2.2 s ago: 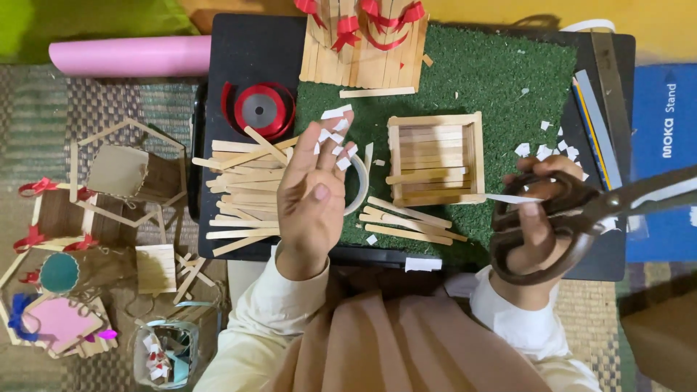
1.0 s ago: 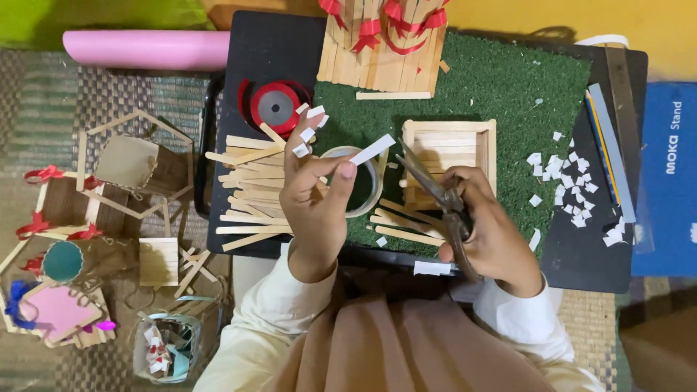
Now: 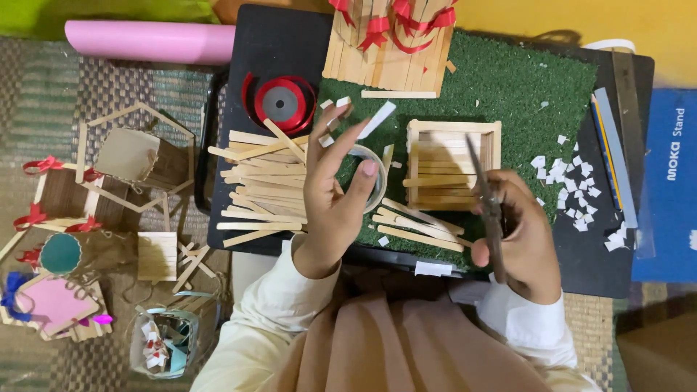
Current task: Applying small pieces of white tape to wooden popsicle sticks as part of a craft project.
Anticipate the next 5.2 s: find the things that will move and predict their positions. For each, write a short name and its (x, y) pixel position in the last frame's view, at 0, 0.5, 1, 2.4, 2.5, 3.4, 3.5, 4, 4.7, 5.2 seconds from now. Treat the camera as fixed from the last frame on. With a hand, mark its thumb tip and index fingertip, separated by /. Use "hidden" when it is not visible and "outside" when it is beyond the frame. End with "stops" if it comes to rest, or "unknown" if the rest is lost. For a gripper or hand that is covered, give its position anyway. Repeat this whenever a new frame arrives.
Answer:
scissors with dark handles: (489, 207) (443, 209) (432, 215) (467, 207) (481, 206) (433, 220) (436, 221) (532, 188) (565, 235) (536, 215)
strip of white tape: (377, 120) (422, 159) (407, 181) (350, 109) (348, 110) (410, 180) (411, 181) (441, 193) (451, 203) (457, 209)
small white tape pieces: (332, 120) (372, 131) (364, 128) (331, 120) (326, 120) (382, 138) (383, 138) (413, 155) (407, 161) (407, 159)
left hand: (376, 159)/(372, 122) (371, 179)/(420, 162) (387, 174)/(405, 176) (362, 151)/(356, 103) (357, 149)/(348, 97) (388, 181)/(418, 174) (388, 182)/(419, 174) (422, 206)/(449, 189) (438, 210)/(440, 148) (454, 218)/(456, 207)
right hand: (464, 263)/(477, 215) (427, 245)/(468, 214) (419, 267)/(448, 218) (444, 273)/(459, 214) (459, 270)/(470, 216) (419, 276)/(451, 222) (423, 282)/(450, 224) (469, 201)/(473, 184) (502, 208)/(522, 199) (476, 215)/(476, 215)

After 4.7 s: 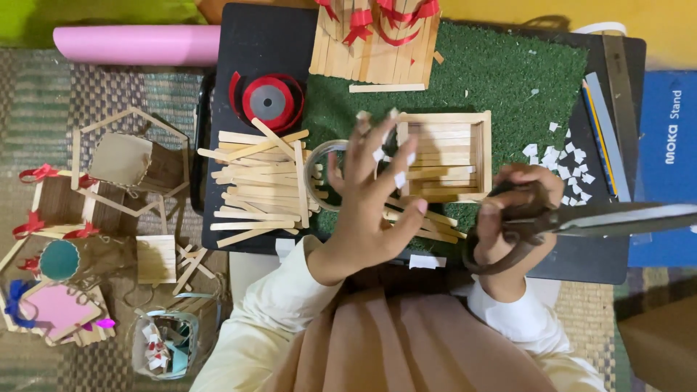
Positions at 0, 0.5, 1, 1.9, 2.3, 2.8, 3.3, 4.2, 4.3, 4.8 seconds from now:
scissors with dark handles: (550, 222) (522, 204) (509, 197) (437, 188) (435, 189) (469, 201) (468, 225) (469, 238) (470, 239) (599, 160)
strip of white tape: (436, 195) (443, 201) (426, 167) (415, 135) (413, 130) hidden hidden hidden hidden hidden
small white tape pieces: (390, 155) (391, 153) (361, 129) (356, 108) (355, 108) (370, 102) (418, 145) (437, 168) (437, 169) (377, 108)
left hand: (423, 203)/(421, 141) (440, 210)/(441, 199) (418, 169)/(411, 167) (404, 145)/(405, 144) (403, 145)/(405, 145) (365, 133)/(396, 97) (419, 166)/(430, 95) (405, 201)/(454, 162) (402, 200)/(444, 152) (368, 166)/(350, 49)
right hand: (488, 198)/(507, 189) (463, 207)/(463, 207) (464, 197)/(495, 155) (421, 240)/(438, 200) (416, 237)/(437, 202) (453, 248)/(484, 216) (483, 251)/(488, 218) (473, 282)/(492, 232) (472, 288)/(492, 231) (579, 179)/(620, 166)

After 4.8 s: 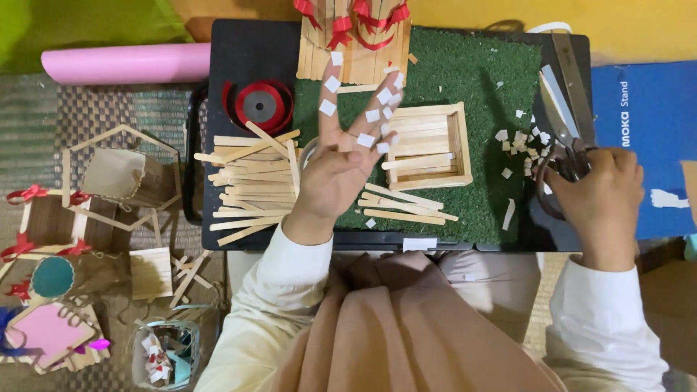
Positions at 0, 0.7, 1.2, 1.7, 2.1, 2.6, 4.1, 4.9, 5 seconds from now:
scissors with dark handles: (566, 150) (537, 129) stops
small white tape pieces: (368, 110) (381, 110) (370, 105) (422, 145) (380, 116) (392, 128) (396, 165) (413, 123) (404, 122)
wooden popsicle stick: (418, 162) (418, 162) (479, 96) (492, 109) (502, 119) (444, 156) (471, 137) (432, 158) (438, 153)
left hand: (364, 161)/(340, 60) (365, 153)/(354, 62) (364, 151)/(336, 61) (399, 184)/(410, 101) (372, 146)/(350, 81) (416, 179)/(355, 102) (422, 209)/(394, 174) (422, 160)/(413, 103) (409, 161)/(382, 97)
right hand: (552, 171)/(587, 157) (522, 151)/(513, 135) (480, 125)/(485, 106) (451, 161)/(449, 154) (496, 138)/(496, 131) (434, 174)/(433, 162) (441, 184)/(505, 146) (447, 185)/(485, 149) (496, 160)/(498, 145)

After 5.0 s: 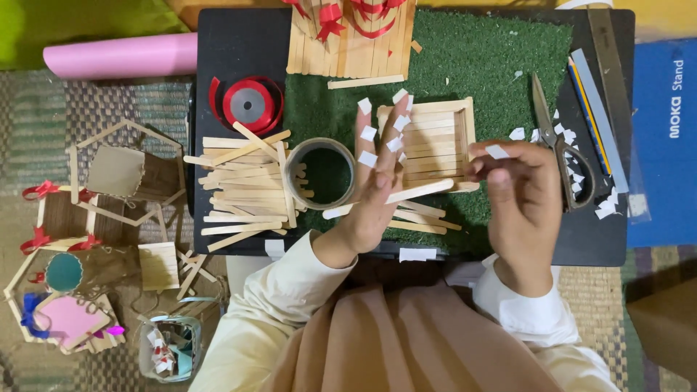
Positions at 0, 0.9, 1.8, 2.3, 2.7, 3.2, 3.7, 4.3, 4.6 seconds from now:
small white tape pieces: (384, 132) (394, 150) (382, 152) (380, 153) (383, 157) (360, 139) (354, 133) (362, 132) (365, 130)
wooden popsicle stick: (389, 199) (389, 212) (387, 215) (384, 214) (389, 217) (373, 199) (368, 192) (372, 196) (375, 194)
left hand: (384, 181)/(364, 99) (407, 185)/(366, 132) (400, 186)/(343, 149) (401, 186)/(346, 150) (408, 191)/(354, 162) (391, 180)/(331, 127) (388, 179)/(327, 122) (389, 164)/(340, 121) (392, 163)/(343, 121)
right hand: (500, 170)/(504, 151) (440, 190)/(439, 193) (437, 188)/(438, 190) (432, 186)/(434, 186) (432, 178)/(437, 178) (445, 174)/(448, 161) (434, 171)/(435, 151) (418, 167)/(411, 163) (422, 167)/(415, 165)

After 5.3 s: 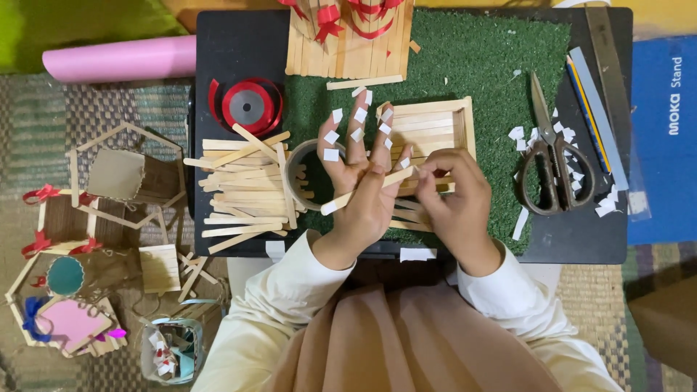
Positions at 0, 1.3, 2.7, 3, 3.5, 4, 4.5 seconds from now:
small white tape pieces: (357, 131) (441, 179) (447, 204) (449, 209) (442, 208) (412, 145) (391, 137)
wooden popsicle stick: (368, 191) (401, 205) (403, 215) (406, 218) (431, 209) (375, 206) (371, 196)
left hand: (387, 167)/(331, 115) (430, 207)/(439, 129) (427, 223)/(466, 169) (431, 224)/(464, 186) (435, 216)/(460, 175) (404, 180)/(422, 116) (390, 160)/(366, 107)
right hand: (425, 169)/(421, 168) (575, 128)/(579, 126) (618, 137)/(607, 133) (574, 135)/(572, 138) (471, 192)/(469, 181) (430, 191)/(427, 179) (421, 173)/(412, 169)

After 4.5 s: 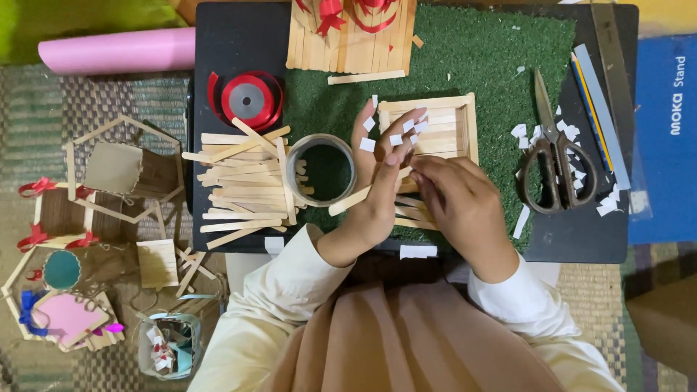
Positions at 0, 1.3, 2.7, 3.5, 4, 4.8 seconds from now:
small white tape pieces: (393, 131) (378, 128) (384, 148) (372, 148) (373, 131) (389, 135)
wooden popsicle stick: (371, 191) (378, 200) (393, 220) (385, 217) (380, 203) (414, 165)
left hand: (392, 154)/(368, 100) (409, 164)/(366, 108) (414, 183)/(370, 135) (400, 187)/(358, 141) (400, 175)/(371, 118) (439, 191)/(401, 102)
right hand: (422, 168)/(414, 164) (414, 170)/(412, 169) (433, 175)/(430, 178) (452, 173)/(451, 180) (589, 133)/(584, 118) (439, 217)/(439, 203)

